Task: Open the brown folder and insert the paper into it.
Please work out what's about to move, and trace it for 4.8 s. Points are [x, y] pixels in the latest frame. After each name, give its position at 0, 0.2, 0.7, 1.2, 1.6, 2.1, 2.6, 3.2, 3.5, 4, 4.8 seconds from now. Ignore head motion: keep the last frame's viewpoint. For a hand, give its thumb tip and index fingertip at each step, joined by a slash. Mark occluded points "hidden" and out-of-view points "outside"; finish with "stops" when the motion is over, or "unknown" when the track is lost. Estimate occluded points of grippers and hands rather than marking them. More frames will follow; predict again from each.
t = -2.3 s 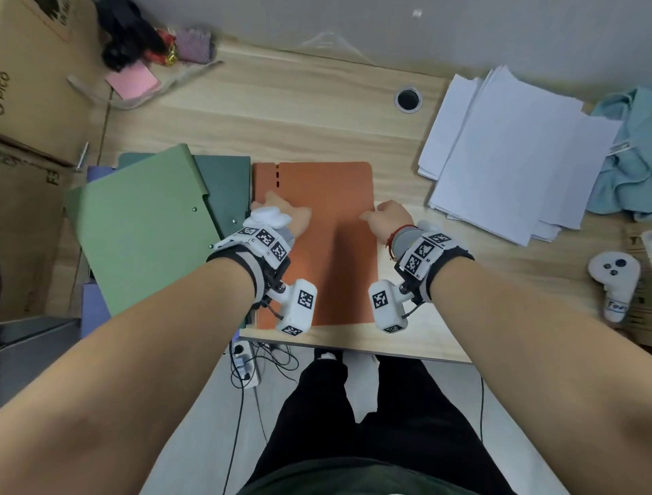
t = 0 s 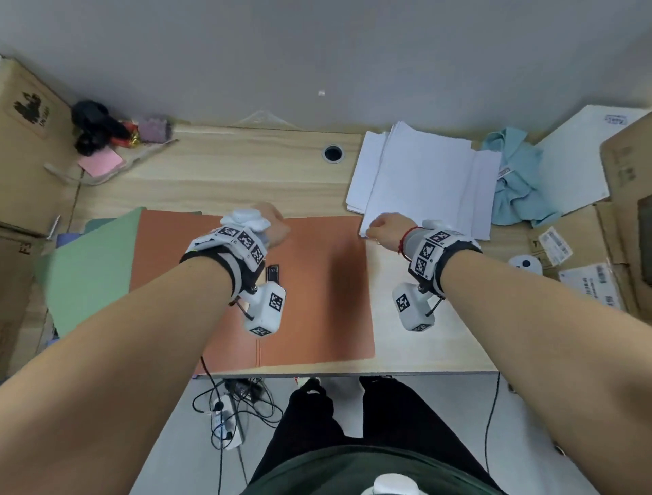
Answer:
bunch of white paper sheets: [420, 182] [420, 182] [424, 184] [419, 191] [394, 151] [328, 195] [321, 204] [320, 209] [312, 235] [332, 284] [329, 288]
left hand: [285, 229]/[278, 226] [346, 215]/[335, 205] [388, 222]/[363, 203] [387, 224]/[369, 217] [341, 210]/[339, 202] [292, 195]/[282, 173] [275, 207]/[275, 185] [272, 207]/[273, 194] [269, 222]/[270, 217] [259, 284]/[263, 280] [279, 284]/[267, 282]
right hand: [368, 234]/[371, 232] [415, 211]/[419, 218] [439, 213]/[457, 210] [438, 219]/[442, 216] [422, 198]/[418, 184] [366, 204]/[362, 187] [349, 207]/[348, 189] [347, 207]/[347, 195] [337, 226]/[340, 227] [354, 268]/[364, 271] [350, 273]/[366, 273]

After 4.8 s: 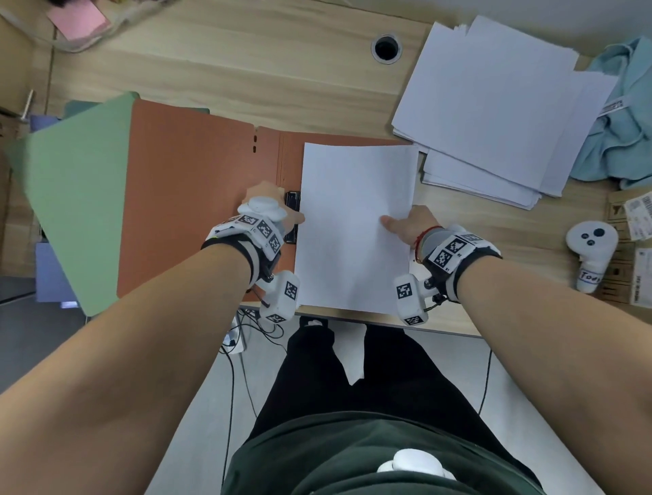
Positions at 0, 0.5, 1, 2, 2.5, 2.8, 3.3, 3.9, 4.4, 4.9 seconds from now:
brown folder: [229, 189] [229, 189] [229, 189] [229, 189] [229, 189] [197, 216] [175, 258] [355, 242] [316, 196] [295, 124]
bunch of white paper sheets: [354, 227] [347, 222] [344, 220] [344, 221] [331, 232] [331, 232] [331, 232] hidden hidden hidden
left hand: [298, 215]/[285, 210] [296, 218]/[290, 209] [295, 218]/[291, 208] [298, 214]/[283, 207] [227, 182]/[193, 158] [180, 196]/[125, 181] [264, 72]/[254, 112] [306, 225]/[288, 219] [280, 210]/[270, 182] [275, 181]/[279, 152]
right hand: [384, 214]/[402, 216] [375, 210]/[394, 215] [372, 208]/[399, 206] [385, 225]/[401, 227] [314, 200]/[321, 188] [308, 210]/[317, 189] [288, 126]/[284, 167] [381, 218]/[394, 218] [344, 191]/[366, 157] [336, 176]/[334, 152]

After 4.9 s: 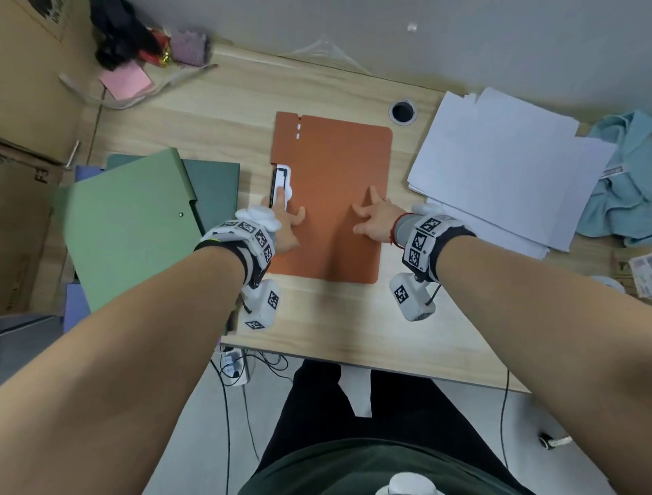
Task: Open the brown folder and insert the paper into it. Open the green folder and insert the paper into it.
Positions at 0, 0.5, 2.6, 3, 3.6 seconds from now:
brown folder: [329, 197] [326, 141] [329, 130] stops
light green folder: [127, 223] [127, 223] [263, 152] [370, 160] [384, 262]
left hand: [297, 230]/[301, 202] [285, 179]/[289, 157] [298, 135]/[254, 141] [313, 116]/[332, 127] [341, 250]/[340, 246]
right hand: [356, 228]/[353, 204] [362, 181]/[348, 156] [316, 235]/[321, 219] [403, 203]/[409, 192] [440, 272]/[450, 256]

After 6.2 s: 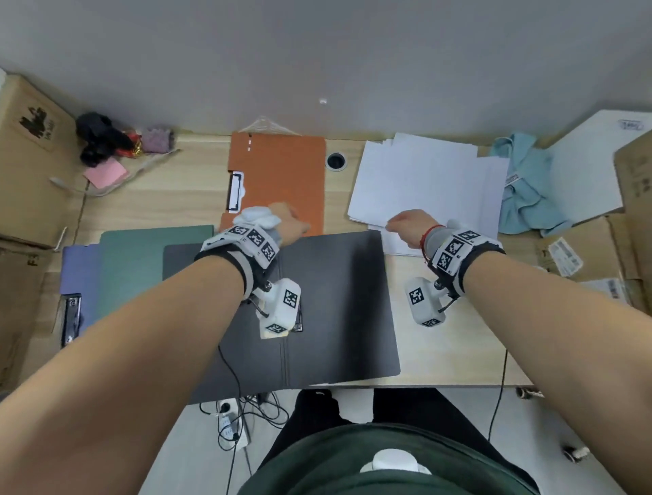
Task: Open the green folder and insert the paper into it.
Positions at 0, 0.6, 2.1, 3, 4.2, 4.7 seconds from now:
bunch of white paper sheets: [418, 182] [424, 182] [339, 190] [332, 236] [350, 292] [341, 295]
left hand: [305, 227]/[295, 222] [378, 207]/[360, 214] [306, 197]/[292, 178] [292, 231]/[286, 234] [303, 303]/[292, 299] [298, 307]/[295, 298]
right hand: [388, 226]/[390, 229] [434, 219]/[431, 213] [373, 198]/[374, 185] [350, 240]/[359, 236] [371, 291]/[384, 289] [360, 291]/[382, 290]

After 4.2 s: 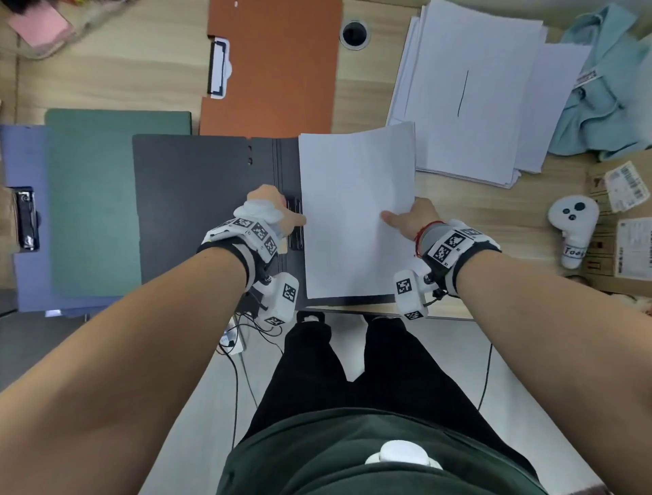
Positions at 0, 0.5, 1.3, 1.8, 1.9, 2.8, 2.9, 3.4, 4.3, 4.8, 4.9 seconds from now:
light green folder: [219, 199] [219, 199] [219, 199] [219, 199] [219, 199] [219, 199] [219, 199] [199, 228] [345, 225] [323, 180] [308, 154]
bunch of white paper sheets: [357, 212] [346, 214] [344, 218] [343, 218] [343, 218] [331, 236] [331, 236] [331, 236] hidden hidden hidden
left hand: [301, 219]/[288, 214] [294, 224]/[292, 213] [299, 220]/[293, 212] [298, 215]/[286, 207] [299, 217]/[285, 215] [226, 217]/[192, 187] [204, 222]/[159, 193] [167, 118]/[119, 111] [311, 223]/[288, 226] [279, 159]/[270, 156] [264, 131]/[259, 138]
right hand: [382, 211]/[396, 211] [369, 211]/[394, 212] [371, 214]/[399, 209] [369, 215]/[395, 210] [369, 216]/[395, 212] [296, 203]/[304, 187] [295, 212]/[304, 200] [281, 206]/[295, 179] [390, 202]/[394, 208] [369, 181]/[378, 184] [358, 172]/[367, 175]

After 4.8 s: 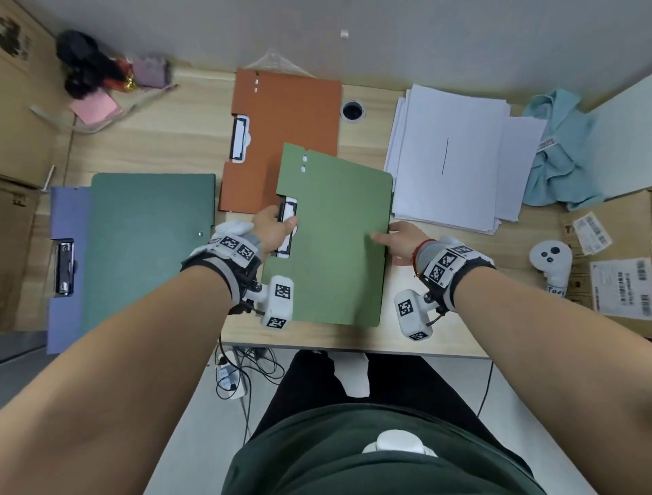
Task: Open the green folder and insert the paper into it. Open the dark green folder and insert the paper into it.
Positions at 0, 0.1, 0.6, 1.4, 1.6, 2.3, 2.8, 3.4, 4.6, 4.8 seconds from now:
light green folder: [331, 235] [319, 214] [290, 143] [284, 135] [283, 135] [273, 142] stops
dark green folder: [148, 240] [148, 240] [148, 240] [148, 240] [148, 240] [148, 240] [173, 240] [258, 126] [367, 258] [367, 261]
left hand: [294, 217]/[285, 213] [282, 195]/[277, 199] [252, 168]/[225, 164] [254, 170]/[237, 170] [244, 165]/[237, 173] [171, 238]/[141, 238] [157, 221]/[144, 227] [282, 84]/[259, 114] [336, 217]/[307, 227] [338, 203]/[315, 210]
right hand: [370, 234]/[378, 236] [361, 227]/[369, 228] [336, 163]/[337, 160] [322, 171]/[339, 161] [325, 168]/[337, 160] [226, 242]/[230, 235] [194, 246]/[192, 241] [256, 147]/[265, 136] [412, 239]/[417, 246] [428, 185]/[422, 227]

